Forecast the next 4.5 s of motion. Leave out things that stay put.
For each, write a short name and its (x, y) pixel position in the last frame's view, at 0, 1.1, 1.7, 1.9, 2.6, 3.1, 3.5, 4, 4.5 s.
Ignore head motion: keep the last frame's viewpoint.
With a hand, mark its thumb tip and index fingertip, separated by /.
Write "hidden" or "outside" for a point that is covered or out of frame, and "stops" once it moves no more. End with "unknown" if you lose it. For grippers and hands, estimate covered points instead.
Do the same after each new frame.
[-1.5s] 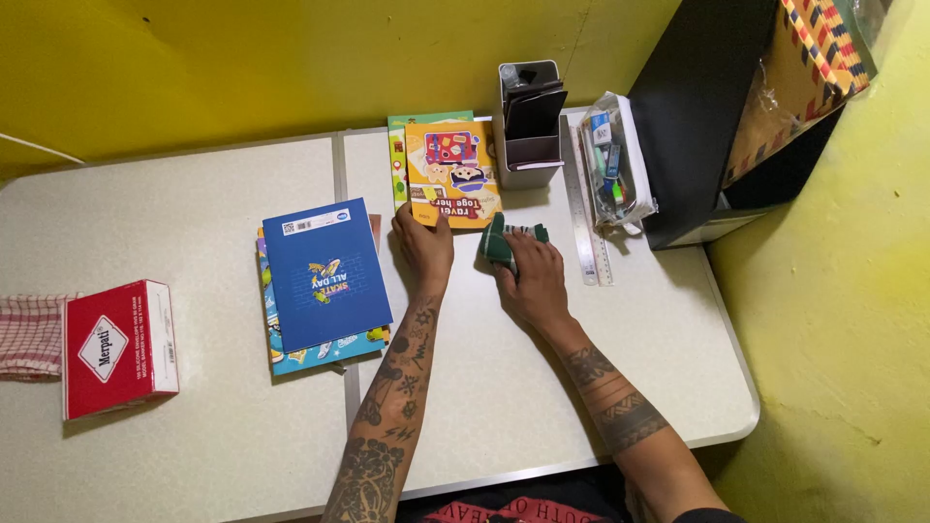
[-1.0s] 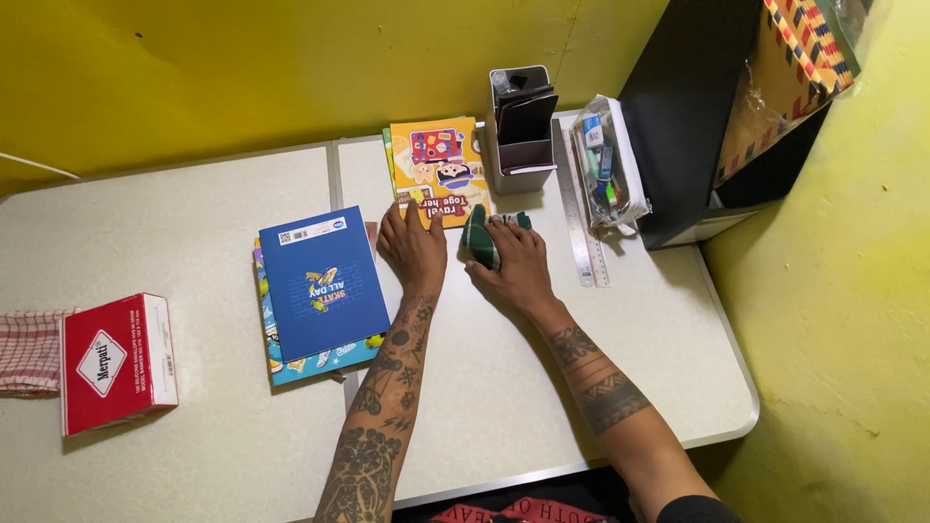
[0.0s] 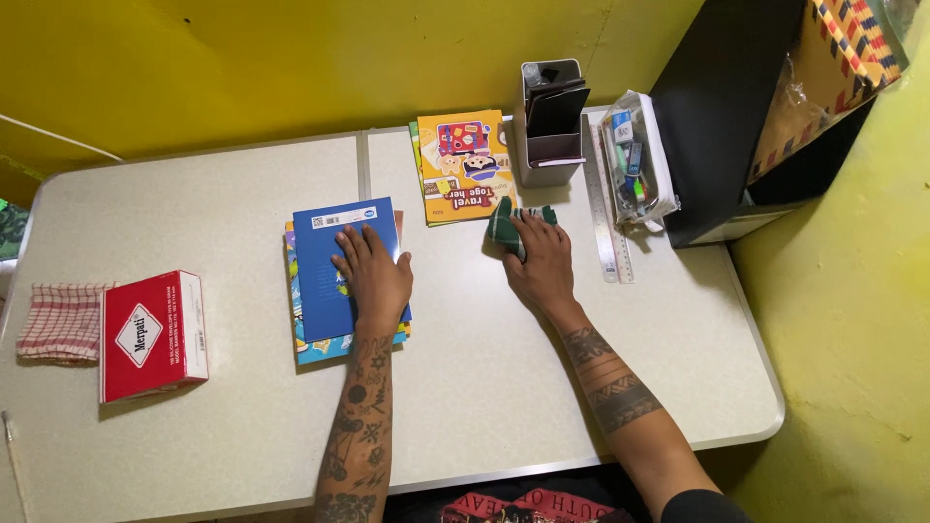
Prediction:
blue Skate All Day notebook: (349, 269) (517, 278) (494, 266) stops
green striped cloth: (517, 228) (580, 224) (482, 248) (480, 247) (499, 237) (501, 239) (495, 249) (500, 242) (502, 241)
left hand: (407, 255)/(363, 227) (488, 252)/(460, 225) (453, 246)/(453, 225) stops
right hand: (507, 254)/(514, 217) (564, 243)/(562, 227) (464, 289)/(480, 232) (483, 281)/(479, 235) (495, 272)/(497, 226) (499, 273)/(497, 229) (497, 282)/(492, 236) (503, 275)/(498, 232) (504, 275)/(500, 232)

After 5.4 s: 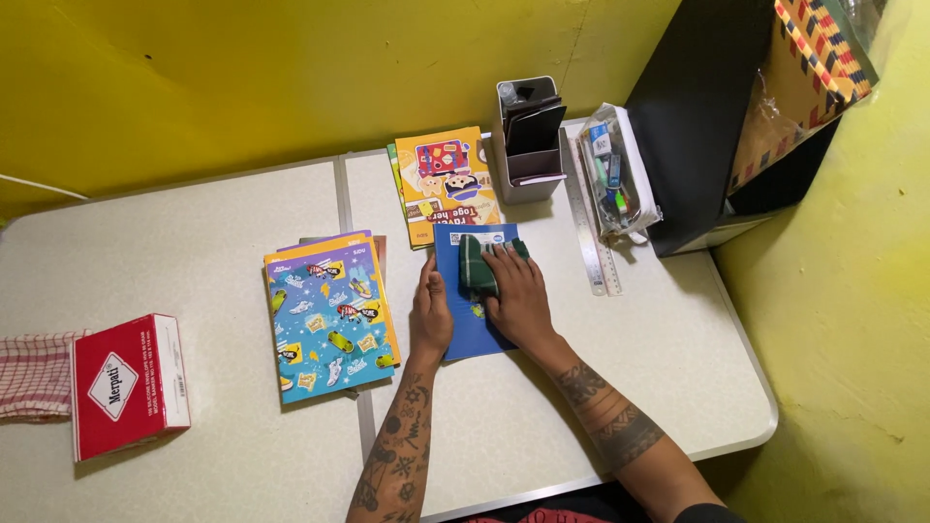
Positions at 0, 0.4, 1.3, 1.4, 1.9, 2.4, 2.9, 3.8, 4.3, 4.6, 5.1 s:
green striped cloth: (490, 264) (487, 275) (494, 261) (493, 265) (490, 260) (488, 242) (479, 260) (487, 256) (481, 256) (474, 274) (479, 252)
right hand: (492, 298)/(486, 252) (482, 311)/(484, 265) (489, 292)/(490, 252) (488, 297)/(489, 256) (483, 293)/(486, 251) (482, 272)/(487, 230) (466, 285)/(474, 253) (472, 281)/(483, 245) (474, 291)/(478, 246) (462, 309)/(469, 264) (469, 283)/(475, 242)

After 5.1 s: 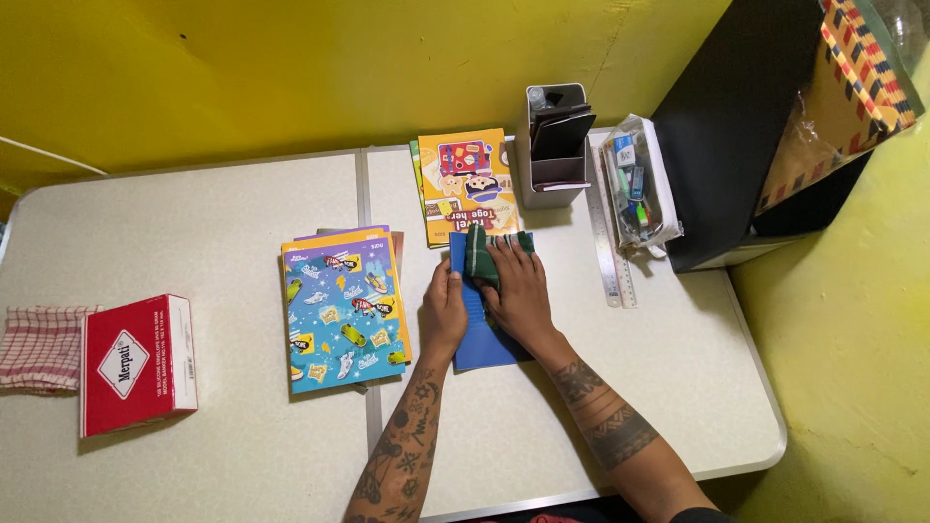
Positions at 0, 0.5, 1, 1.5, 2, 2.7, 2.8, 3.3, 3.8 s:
green striped cloth: (494, 254) (498, 254) (494, 270) (490, 276) (490, 269) (491, 271) (499, 259) (493, 272) (491, 265)
right hand: (482, 285)/(491, 245) (490, 285)/(495, 244) (487, 303)/(490, 259) (486, 310)/(486, 267) (486, 302)/(486, 261) (487, 304)/(487, 262) (495, 293)/(496, 250) (485, 309)/(490, 264) (480, 298)/(487, 255)

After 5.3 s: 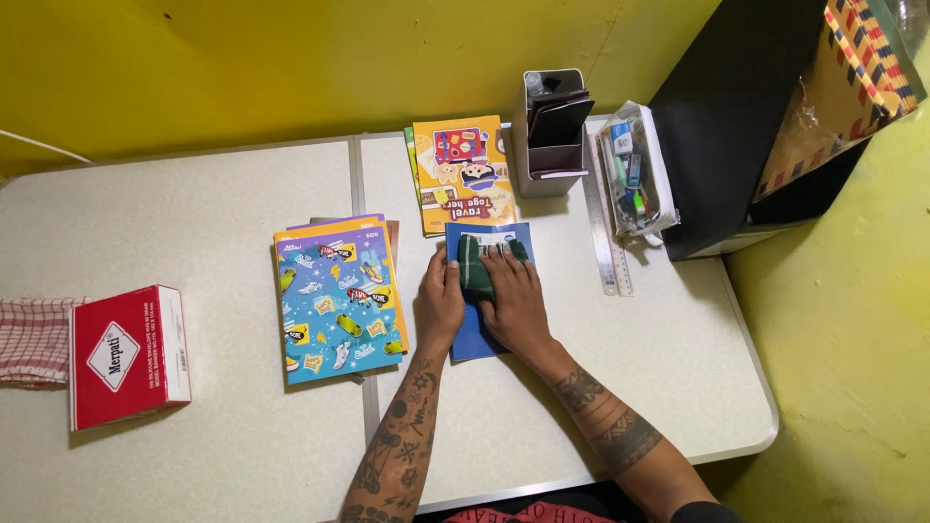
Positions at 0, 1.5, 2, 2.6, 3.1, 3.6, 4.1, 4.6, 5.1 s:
green striped cloth: (488, 266) (492, 256) (486, 274) (495, 257) (490, 267) (494, 250) (499, 247) (494, 265) (493, 290)
right hand: (485, 300)/(486, 256) (477, 286)/(490, 246) (480, 308)/(481, 264) (490, 290)/(491, 247) (485, 300)/(485, 257) (490, 283)/(492, 242) (495, 277)/(498, 234) (490, 298)/(491, 253) (488, 324)/(488, 280)

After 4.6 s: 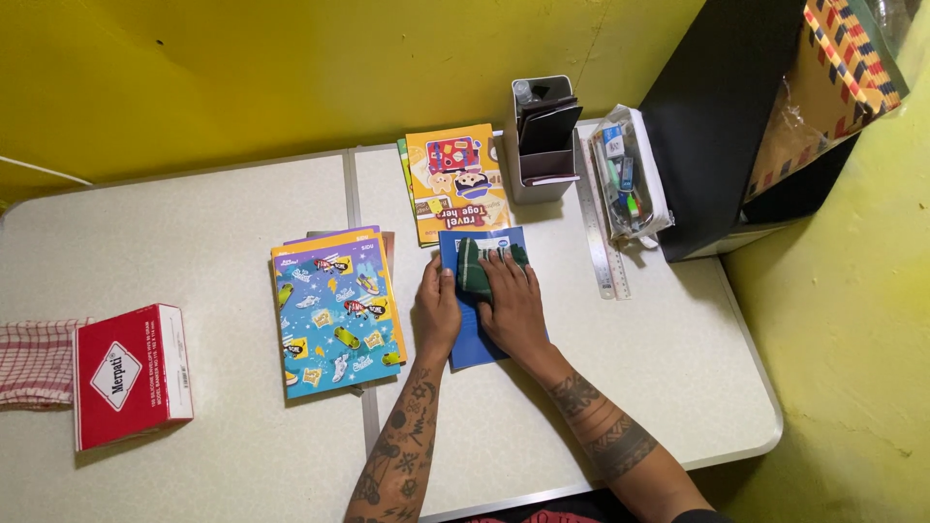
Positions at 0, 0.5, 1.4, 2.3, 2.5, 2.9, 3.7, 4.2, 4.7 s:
blue Skate All Day notebook: (488, 296) (490, 299) (488, 299) (503, 309) (502, 311) (511, 312) (511, 312) (511, 312) (519, 302)
green striped cloth: (488, 270) (488, 295) (495, 266) (495, 247) (472, 263) (508, 267) (508, 274) (514, 273) (562, 252)
left hand: (447, 271)/(443, 253) (447, 273)/(445, 258) (445, 272)/(444, 256) (453, 271)/(452, 259) (448, 273)/(449, 267) (468, 273)/(451, 255) (459, 225)/(429, 203) (470, 242)/(431, 224) (489, 271)/(480, 240)
right hand: (485, 303)/(485, 259) (485, 329)/(483, 285) (496, 296)/(493, 254) (474, 267)/(494, 238) (464, 290)/(473, 253) (504, 300)/(507, 259) (501, 305)/(505, 263) (511, 298)/(517, 264) (557, 264)/(558, 250)

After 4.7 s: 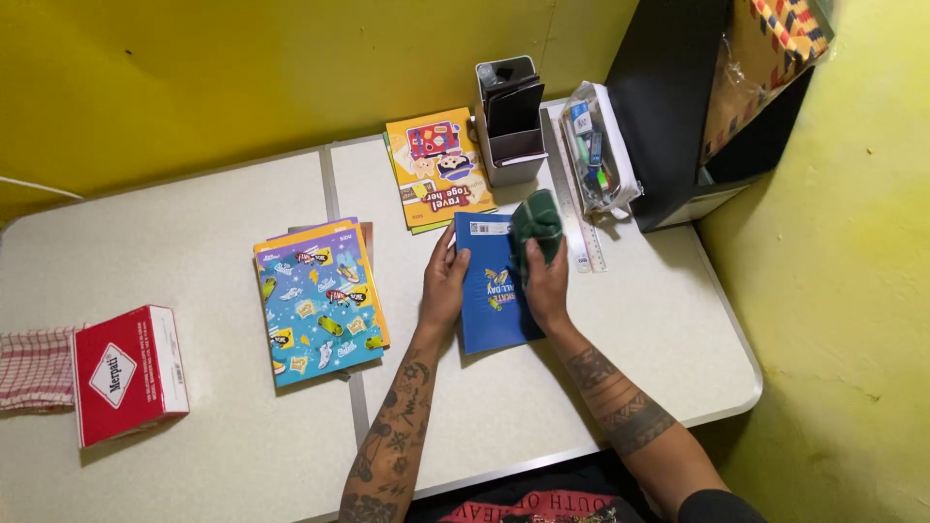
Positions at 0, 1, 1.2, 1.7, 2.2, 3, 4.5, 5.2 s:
blue Skate All Day notebook: (500, 282) (476, 245) (503, 255) (473, 248) (473, 256) (477, 262) (476, 280) (489, 283)
green striped cloth: (536, 230) (541, 196) (566, 202) (561, 223) (484, 232) (459, 250) (473, 254) (495, 256)
left hand: (466, 253)/(457, 224) (488, 271)/(498, 234) (458, 255)/(409, 219) (442, 263)/(437, 240) (444, 263)/(432, 235) (444, 264)/(437, 238) (437, 251)/(436, 227) (459, 250)/(431, 232)
right hand: (532, 241)/(534, 228) (523, 226)/(523, 205) (547, 216)/(541, 200) (542, 243)/(557, 223) (471, 257)/(484, 221) (458, 281)/(456, 243) (471, 285)/(468, 239) (497, 287)/(491, 244)

